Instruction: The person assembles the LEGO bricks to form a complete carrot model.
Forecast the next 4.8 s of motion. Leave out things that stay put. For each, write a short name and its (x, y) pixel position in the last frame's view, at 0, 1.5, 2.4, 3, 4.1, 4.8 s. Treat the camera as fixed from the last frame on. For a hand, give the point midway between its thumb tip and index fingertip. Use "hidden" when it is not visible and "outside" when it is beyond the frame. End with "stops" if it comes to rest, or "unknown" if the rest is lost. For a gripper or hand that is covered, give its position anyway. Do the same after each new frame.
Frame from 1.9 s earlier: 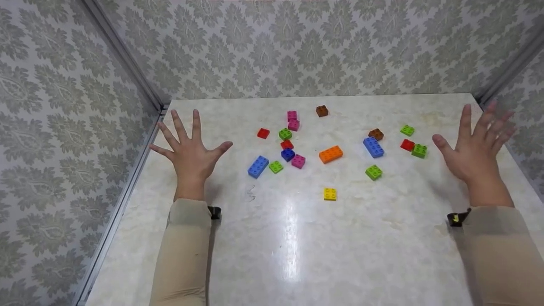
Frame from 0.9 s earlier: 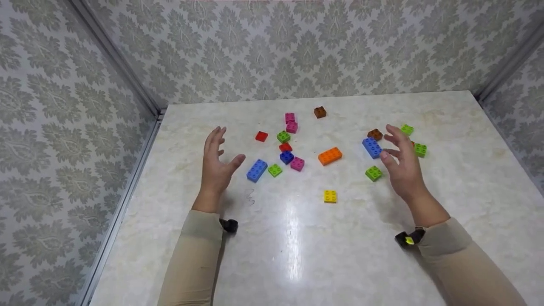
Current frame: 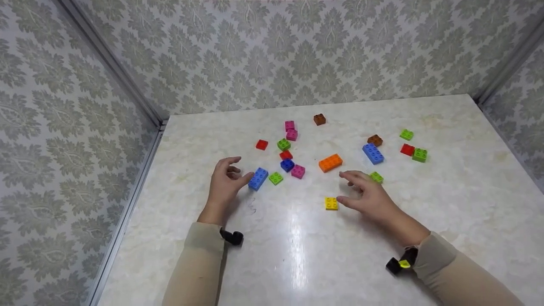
long light blue brick: (258, 178) (255, 175) (308, 173) (327, 195) (331, 200) (333, 201)
left hand: (243, 164) (249, 178) (301, 176) (318, 196) (324, 200) (326, 200)
right hand: (332, 183) (329, 203) (329, 203) (331, 204) (328, 199) (326, 200)

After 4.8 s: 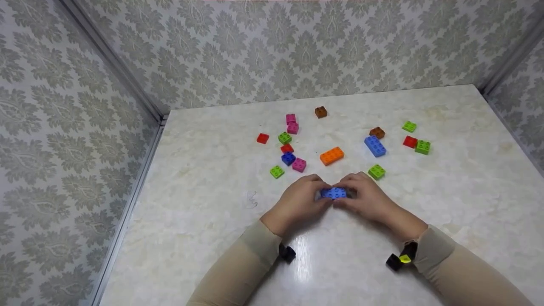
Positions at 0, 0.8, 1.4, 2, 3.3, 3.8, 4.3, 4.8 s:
long orange brick: (332, 156) (332, 156) (332, 156) (330, 157) (319, 174) (320, 186) (321, 190) (321, 191)
left hand: (327, 193) (320, 163) (324, 157) (323, 158) (307, 173) (307, 185) (312, 189) (316, 188)

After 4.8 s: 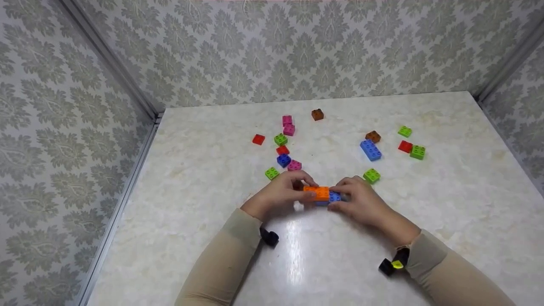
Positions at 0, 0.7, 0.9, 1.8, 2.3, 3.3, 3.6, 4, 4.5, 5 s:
long light blue brick: (371, 150) (371, 150) (371, 150) (370, 150) (370, 150) (361, 149) (353, 156) (345, 168) (341, 183) (341, 192)
right hand: (322, 196) (321, 196) (321, 196) (364, 141) (369, 149) (360, 151) (353, 157) (346, 169) (343, 183) (342, 190)

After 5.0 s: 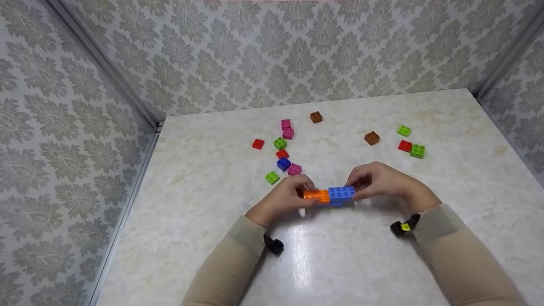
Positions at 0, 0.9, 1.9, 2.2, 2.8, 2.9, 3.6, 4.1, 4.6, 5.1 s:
square pink brick: (294, 169) (294, 169) (294, 170) (293, 172) (300, 170) (301, 171) (305, 185) (309, 194) stops
left hand: (313, 196) (313, 196) (293, 169) (292, 173) (296, 169) (297, 170) (302, 184) (306, 193) stops
right hand: (343, 192) (329, 194) stops

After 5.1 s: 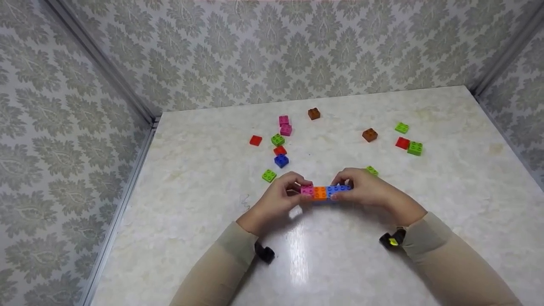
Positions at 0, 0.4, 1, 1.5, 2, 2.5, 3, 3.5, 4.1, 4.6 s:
square lime green brick: (372, 170) (372, 170) (372, 170) (371, 171) (365, 168) (358, 178) (349, 186) stops
left hand: (305, 189) (305, 189) (308, 189) (307, 189) (308, 189) (307, 189) (307, 189) (307, 189) (307, 189) (287, 165)
right hand: (326, 191) (348, 154) (381, 143) (364, 172) (359, 169) (352, 178) (343, 187) stops

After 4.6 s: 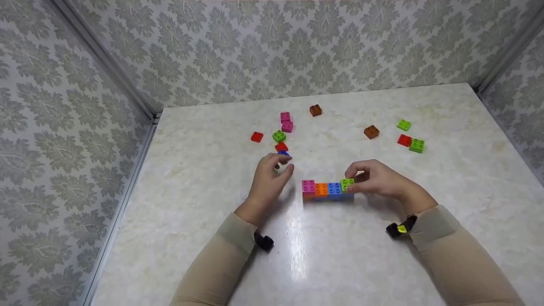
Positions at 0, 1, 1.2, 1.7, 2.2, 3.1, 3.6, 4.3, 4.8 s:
square dark blue brick: (283, 155) (283, 156) (288, 155) (304, 162) (318, 173) (321, 184) stops
left hand: (289, 162) (281, 154) (287, 153) (302, 160) (315, 172) (320, 184) stops

